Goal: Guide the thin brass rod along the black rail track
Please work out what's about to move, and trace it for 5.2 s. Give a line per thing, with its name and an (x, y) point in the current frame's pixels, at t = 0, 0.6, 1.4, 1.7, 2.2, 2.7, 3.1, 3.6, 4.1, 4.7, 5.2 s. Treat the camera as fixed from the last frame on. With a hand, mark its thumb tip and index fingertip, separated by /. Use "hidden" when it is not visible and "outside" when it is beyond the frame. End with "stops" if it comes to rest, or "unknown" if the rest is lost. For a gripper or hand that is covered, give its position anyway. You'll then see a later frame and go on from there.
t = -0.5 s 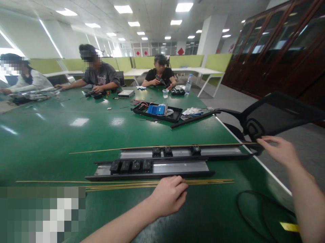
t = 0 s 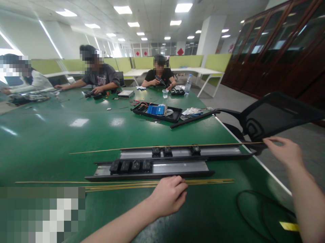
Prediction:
right hand: (264, 140)/(267, 141) (266, 140)/(267, 140) (267, 140)/(267, 139) (267, 140)/(267, 140) (267, 140)/(267, 139) (267, 140)/(267, 140) (267, 140)/(267, 140) (267, 140)/(267, 140) (266, 139)/(266, 139) (214, 138)/(212, 137) (201, 146)/(199, 146)

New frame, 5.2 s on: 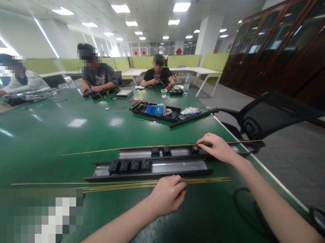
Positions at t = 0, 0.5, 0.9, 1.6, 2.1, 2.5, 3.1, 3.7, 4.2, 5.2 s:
right hand: (200, 145)/(198, 145) (200, 145)/(198, 145) (200, 144)/(199, 146) (204, 145)/(203, 145) (209, 144)/(210, 145) (211, 144)/(211, 144) (215, 143)/(215, 144) (218, 143)/(218, 144) (222, 144)/(222, 143) (230, 143)/(231, 143)

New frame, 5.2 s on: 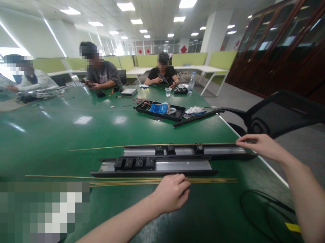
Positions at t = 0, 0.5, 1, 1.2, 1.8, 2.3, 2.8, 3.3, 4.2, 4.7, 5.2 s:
right hand: (237, 144)/(238, 143) (241, 143)/(243, 143) (246, 143)/(248, 142) (248, 143)/(248, 143) (251, 143)/(251, 144) (253, 143)/(254, 143) (255, 143)/(257, 143) (259, 143)/(260, 142) (265, 142)/(266, 142) unknown

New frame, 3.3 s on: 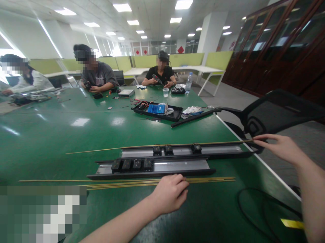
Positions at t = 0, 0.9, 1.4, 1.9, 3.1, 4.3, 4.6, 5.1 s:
left hand: (186, 191)/(190, 187) (186, 191)/(190, 187) (186, 191)/(189, 187) (186, 191)/(190, 187) (186, 191)/(190, 187) (189, 199)/(185, 194) (189, 203)/(185, 195) (182, 202)/(182, 192)

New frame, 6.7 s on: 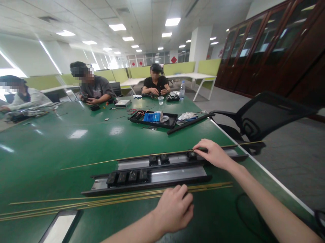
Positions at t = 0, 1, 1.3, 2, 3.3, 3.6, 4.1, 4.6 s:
right hand: (196, 150)/(195, 151) (198, 150)/(197, 151) (200, 150)/(199, 150) (202, 150)/(203, 150) (212, 149)/(213, 149) (214, 148)/(215, 149) (216, 148)/(217, 149) (218, 147)/(219, 148)

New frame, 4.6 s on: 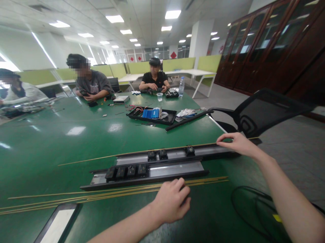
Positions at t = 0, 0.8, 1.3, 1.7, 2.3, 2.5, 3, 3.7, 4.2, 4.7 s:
right hand: (217, 143)/(218, 144) (222, 142)/(223, 143) (228, 142)/(228, 142) (230, 141)/(231, 141) (236, 140)/(237, 141) (237, 140)/(238, 141) (242, 139)/(242, 140) (246, 138)/(245, 138) (251, 138)/(250, 137) (254, 137)/(254, 136)

